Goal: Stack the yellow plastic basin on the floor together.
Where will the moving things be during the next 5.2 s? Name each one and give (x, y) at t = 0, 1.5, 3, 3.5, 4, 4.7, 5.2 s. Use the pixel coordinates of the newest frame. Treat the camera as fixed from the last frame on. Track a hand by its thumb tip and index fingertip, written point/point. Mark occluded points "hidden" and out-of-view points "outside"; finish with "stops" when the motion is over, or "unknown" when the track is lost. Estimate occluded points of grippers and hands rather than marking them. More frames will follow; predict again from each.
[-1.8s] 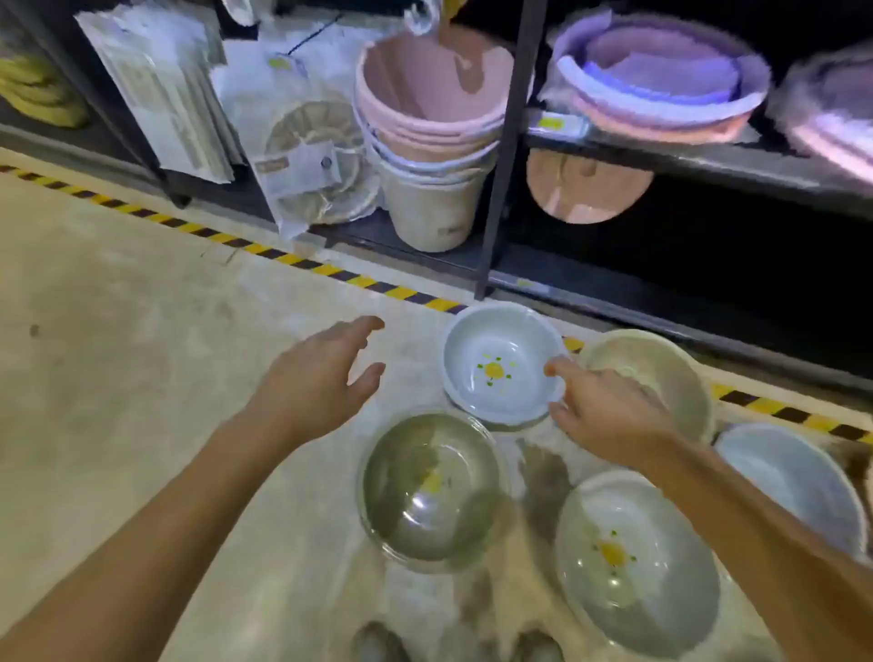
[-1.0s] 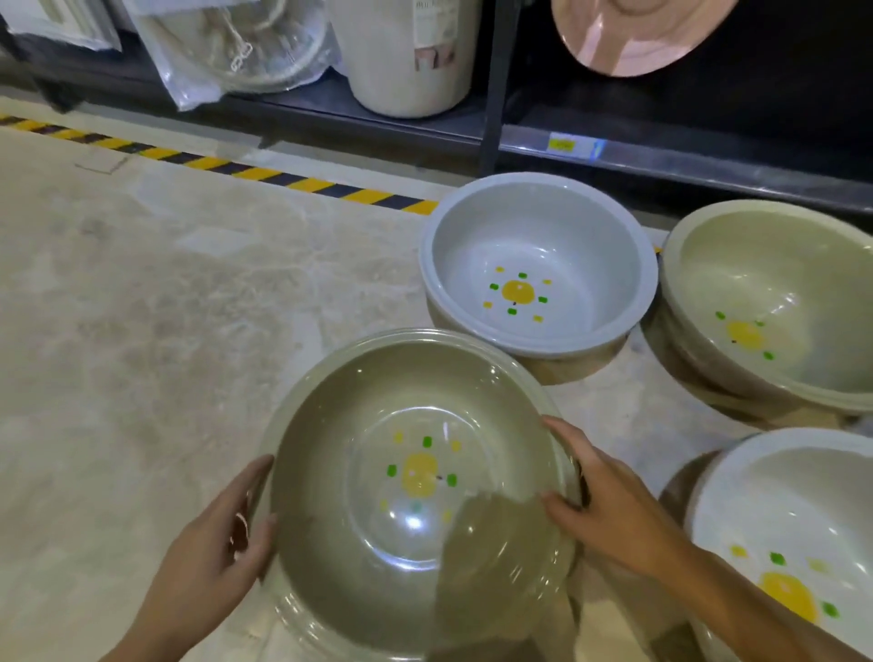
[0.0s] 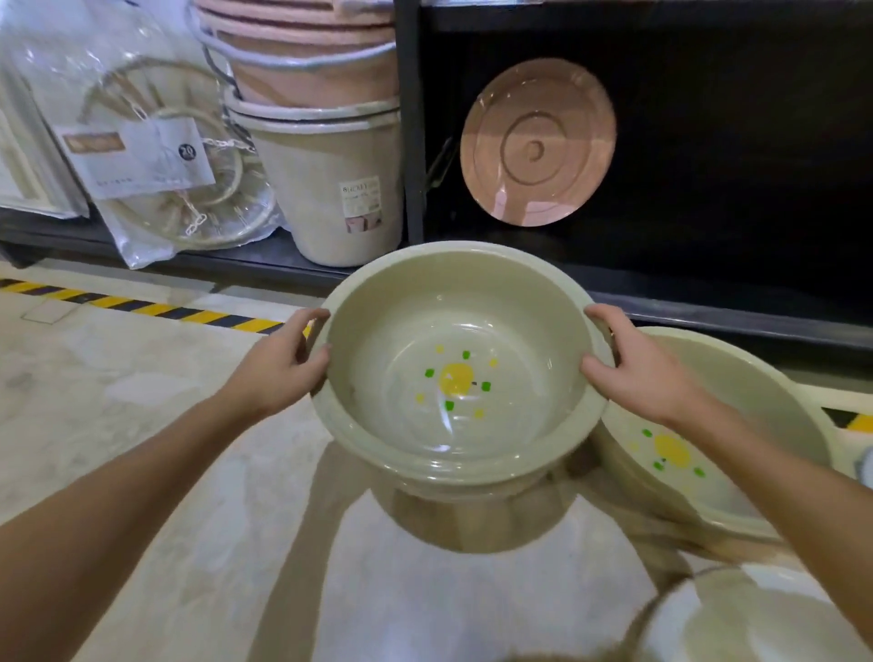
yellow-green plastic basin with lemon print: (460, 371) (434, 417) (434, 417) (434, 417) (434, 417) hidden hidden
pale grey plastic basin with lemon print: (757, 625) (757, 625) outside (571, 295) (441, 354) (456, 409) (455, 413)
left hand: (329, 344)/(333, 314) (536, 399)/(529, 376) (706, 545)/(735, 493) (362, 220)/(388, 183) (317, 319)/(326, 292) (357, 379)/(361, 355) (393, 336)/(394, 318)
right hand: (581, 358)/(584, 307) (698, 410)/(705, 390) outside (833, 294)/(845, 214) (561, 334)/(569, 294) (557, 390)/(557, 361) (580, 362)/(583, 347)

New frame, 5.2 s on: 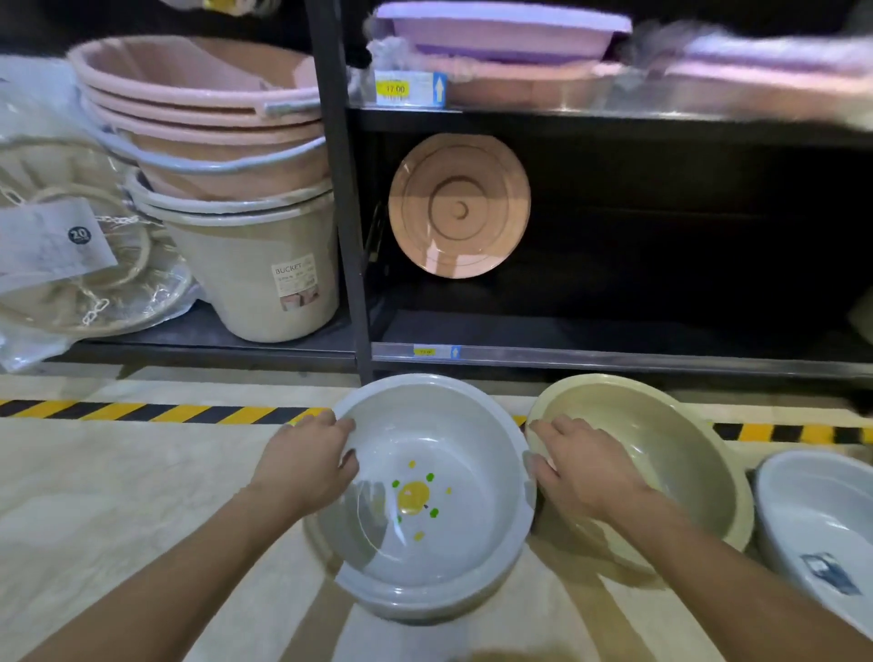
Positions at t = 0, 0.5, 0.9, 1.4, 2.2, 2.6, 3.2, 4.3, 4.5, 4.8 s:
yellow-green plastic basin with lemon print: (644, 467) (644, 467) (644, 467) (644, 467) (658, 457) (633, 392) (479, 422) (427, 489) stops
left hand: (356, 444)/(352, 419) (477, 408)/(466, 376) (597, 403)/(572, 387) (589, 445)/(571, 413) (585, 462)/(566, 429) (540, 391)/(512, 355) (368, 460)/(338, 414) (330, 527)/(313, 498) (332, 526)/(314, 500) (330, 498)/(303, 473)
right hand: (536, 447)/(535, 426) (681, 426)/(676, 390) (758, 421)/(746, 395) (706, 414)/(686, 388) (717, 415)/(704, 383) (709, 349)/(698, 312) (563, 356)/(549, 319) (501, 426)/(487, 396) (502, 427)/(488, 397) (500, 403)/(491, 385)

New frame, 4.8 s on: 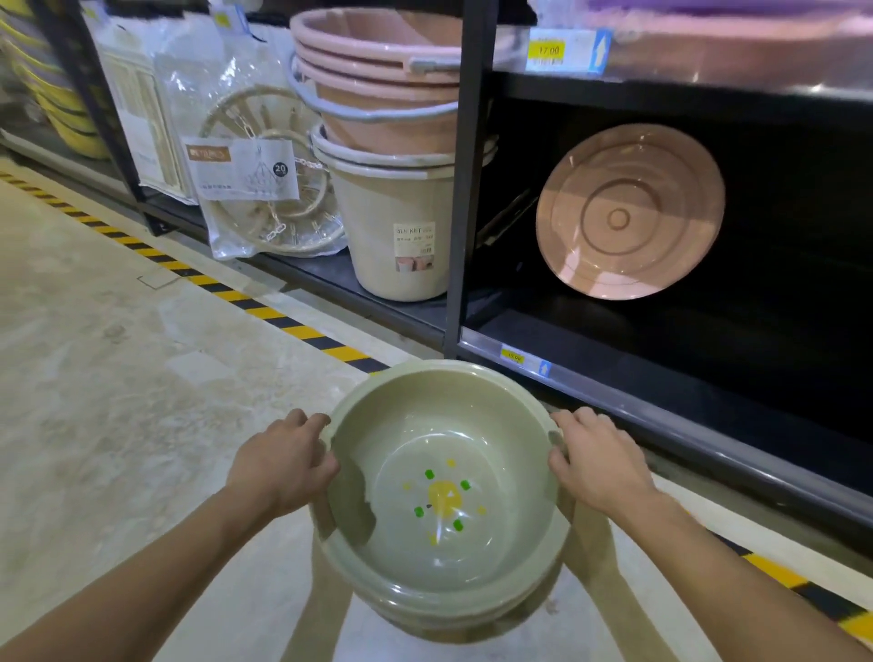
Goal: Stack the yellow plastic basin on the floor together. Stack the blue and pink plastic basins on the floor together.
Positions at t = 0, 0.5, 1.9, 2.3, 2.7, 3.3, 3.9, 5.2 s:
left hand: (336, 441)/(330, 410) outside unknown
right hand: (555, 438)/(556, 415) outside unknown

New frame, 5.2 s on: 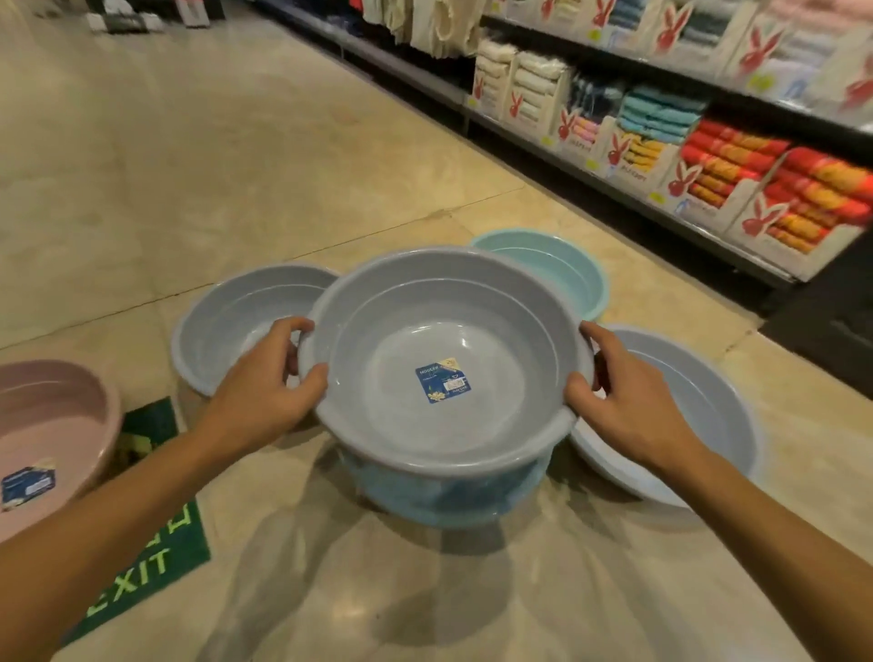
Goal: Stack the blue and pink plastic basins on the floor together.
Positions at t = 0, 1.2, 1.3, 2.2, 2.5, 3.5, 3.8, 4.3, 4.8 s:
grey-blue plastic basin: (445, 362) (443, 427) (444, 427) (442, 410) (442, 410) (442, 410) (442, 410) (442, 410) hidden
lavender-blue plastic basin: (675, 414) (675, 414) (675, 414) (675, 414) (675, 414) (660, 351) (564, 317) (456, 390) (447, 426)
left hand: (332, 365)/(319, 323) (360, 437)/(345, 397) (360, 436)/(345, 398) (591, 326)/(568, 320) (608, 360)/(583, 352) (566, 303)/(569, 275) (456, 280)/(458, 240) (341, 375)/(339, 333) (344, 423)/(337, 385)
right hand: (567, 373)/(575, 322) (533, 436)/(547, 393) (533, 435)/(545, 395) (709, 344)/(703, 331) (765, 403)/(760, 390) (772, 355)/(783, 315) (667, 311)/(672, 267) (556, 370)/(548, 327) (535, 398)/(529, 361)

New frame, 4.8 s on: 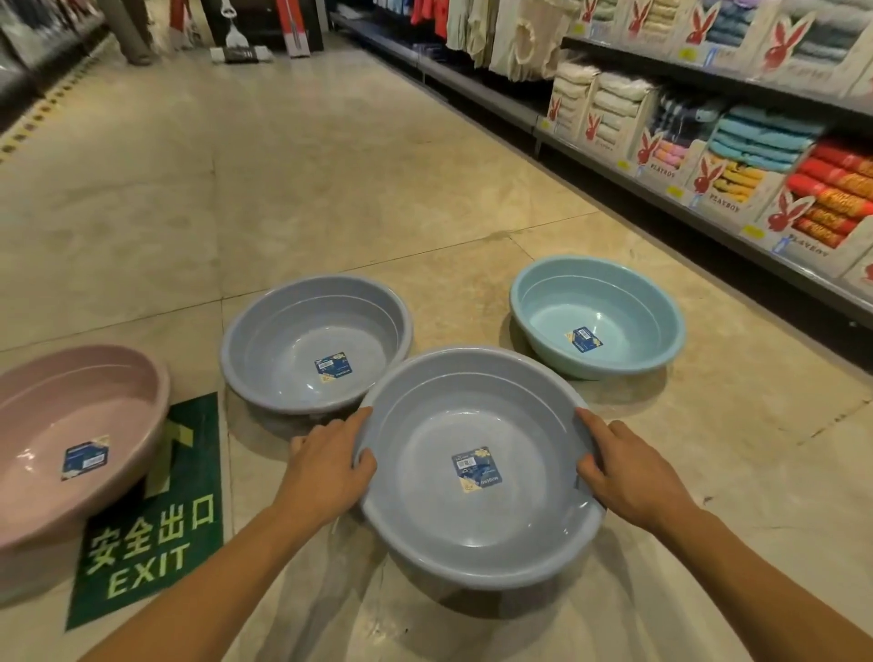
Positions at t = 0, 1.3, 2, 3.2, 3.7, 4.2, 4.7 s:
lavender-blue plastic basin: (477, 465) (482, 444) (482, 444) (482, 444) (482, 444) (482, 444) hidden
turquoise plastic basin: (596, 317) (596, 317) (596, 317) (585, 334) (516, 296) (458, 372) (484, 459)
left hand: (366, 449)/(367, 406) (182, 347)/(195, 323) (356, 285)/(357, 275) (534, 315)/(518, 288) (462, 265)/(440, 235) (360, 369)/(337, 323) (388, 476)/(358, 422)
right hand: (580, 451)/(577, 407) (406, 312)/(416, 300) (516, 286)/(519, 273) (665, 313)/(669, 291) (611, 250)/(606, 225) (565, 321)/(555, 284) (590, 415)/(572, 375)

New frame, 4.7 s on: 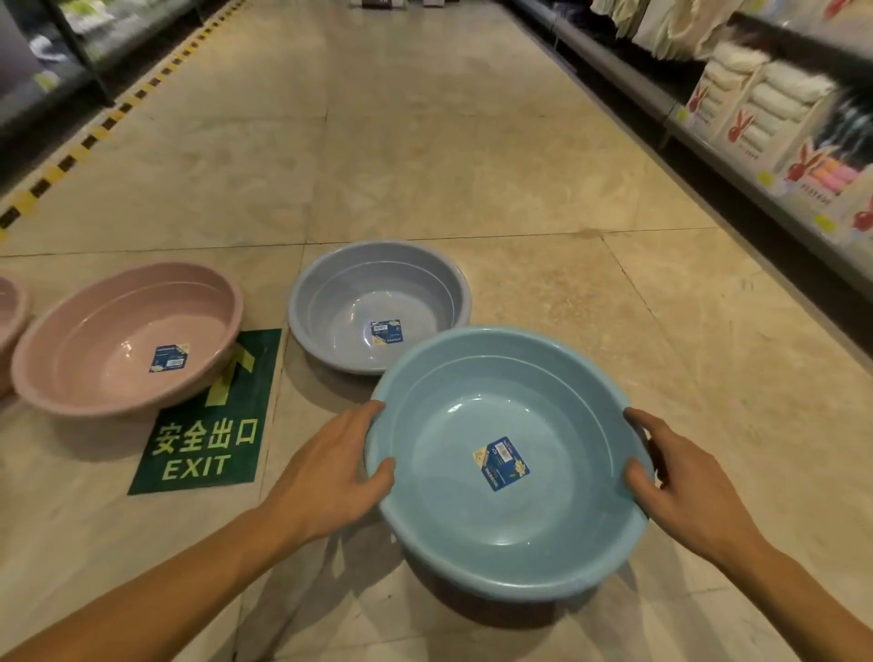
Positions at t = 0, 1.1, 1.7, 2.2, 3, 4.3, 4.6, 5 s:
turquoise plastic basin: (509, 461) (516, 437) (516, 437) (516, 437) (516, 437) hidden hidden hidden
grey-blue plastic basin: (379, 306) (379, 306) (379, 306) (384, 305) (386, 262) (496, 456) (471, 427) (471, 427)
left hand: (402, 457)/(389, 398) (289, 313)/(271, 281) (288, 297)/(270, 276) (316, 317)/(297, 289) (301, 284)/(285, 242) (418, 476)/(402, 418) (391, 437)/(382, 406) (228, 340)/(214, 341)
right hand: (627, 461)/(622, 410) (476, 296)/(482, 267) (446, 266)/(450, 243) (447, 287)/(447, 259) (485, 255)/(488, 219) (609, 473)/(610, 425) (595, 439)/(599, 406) (425, 290)/(424, 275)

